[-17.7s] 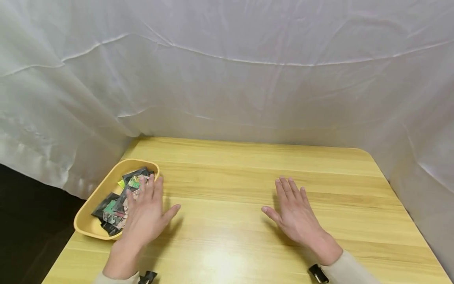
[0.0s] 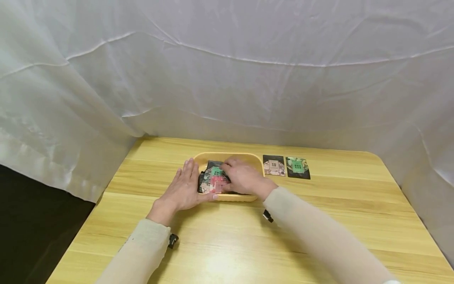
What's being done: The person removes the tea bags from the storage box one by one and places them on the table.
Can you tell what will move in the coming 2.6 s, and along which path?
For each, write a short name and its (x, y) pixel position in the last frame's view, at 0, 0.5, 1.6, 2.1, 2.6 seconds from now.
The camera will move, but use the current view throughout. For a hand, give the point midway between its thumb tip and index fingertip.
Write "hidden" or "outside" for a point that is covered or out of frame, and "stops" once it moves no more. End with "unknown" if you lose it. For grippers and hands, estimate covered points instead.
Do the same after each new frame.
red and black tea bag: (221, 184) (224, 176) (221, 179) (230, 172) (233, 172)
right hand: (222, 178) (226, 171) (218, 177) (226, 168) (230, 169)

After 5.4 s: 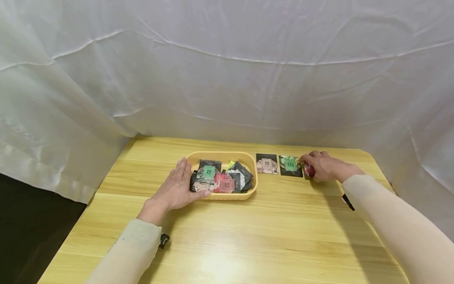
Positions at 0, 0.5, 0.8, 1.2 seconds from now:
right hand: (309, 169) (307, 169) (306, 166) (288, 158)

